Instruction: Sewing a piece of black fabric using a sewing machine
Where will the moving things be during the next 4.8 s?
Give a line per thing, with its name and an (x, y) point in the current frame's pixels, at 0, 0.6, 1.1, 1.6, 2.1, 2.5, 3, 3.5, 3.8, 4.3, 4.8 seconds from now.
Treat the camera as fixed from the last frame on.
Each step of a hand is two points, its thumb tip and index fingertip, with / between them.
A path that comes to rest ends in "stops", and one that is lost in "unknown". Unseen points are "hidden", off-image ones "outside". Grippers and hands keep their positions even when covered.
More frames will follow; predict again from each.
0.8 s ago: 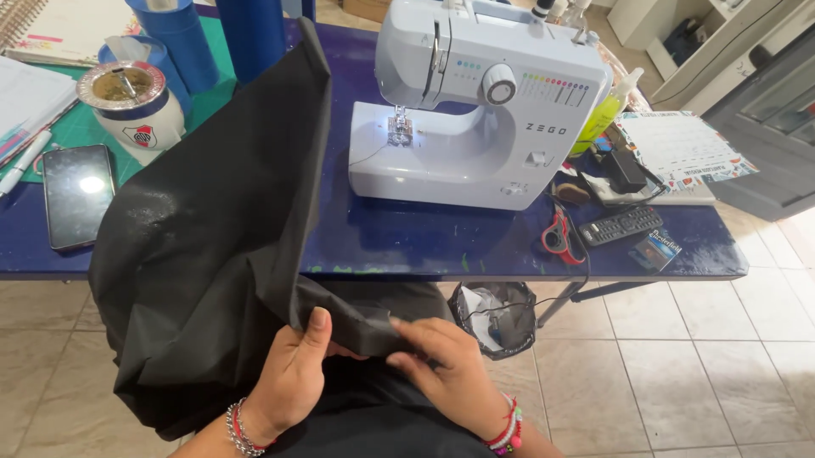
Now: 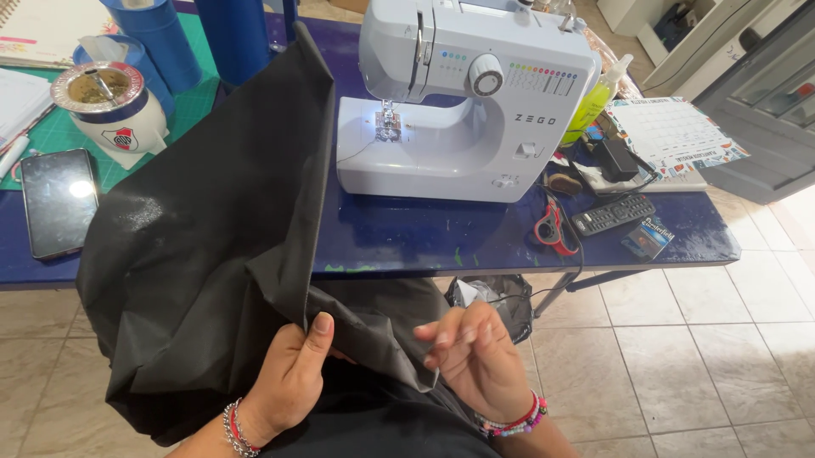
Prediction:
black fabric: (229, 248) (235, 259) (244, 253) (244, 250) (250, 251) (248, 250) (244, 256) (248, 256) (238, 267) (250, 258) (253, 260)
left hand: (327, 315)/(331, 369) (311, 313)/(319, 331) (349, 330)/(361, 347) (356, 338)/(365, 347) (358, 337)/(361, 358) (365, 343)/(377, 349) (353, 338)/(343, 368) (364, 345)/(371, 356) (337, 338)/(328, 368) (352, 343)/(355, 358) (342, 328)/(343, 355)
right hand: (480, 329)/(468, 342) (469, 316)/(460, 332) (376, 334)/(371, 301) (386, 333)/(382, 322) (385, 335)/(388, 309) (396, 317)/(393, 323) (393, 332)/(383, 315) (396, 319)/(393, 328) (478, 283)/(466, 289) (388, 334)/(383, 330) (433, 325)/(429, 350)

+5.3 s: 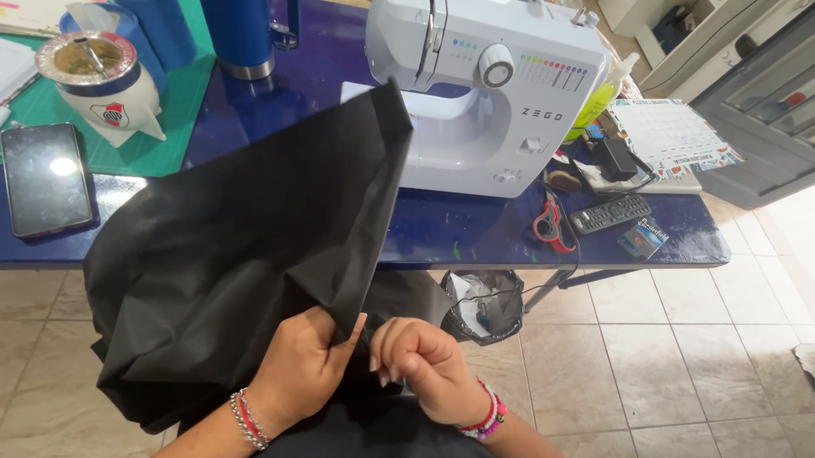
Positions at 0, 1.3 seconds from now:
black fabric: (259, 257) (217, 277)
left hand: (361, 325)/(342, 346) (366, 324)/(335, 329)

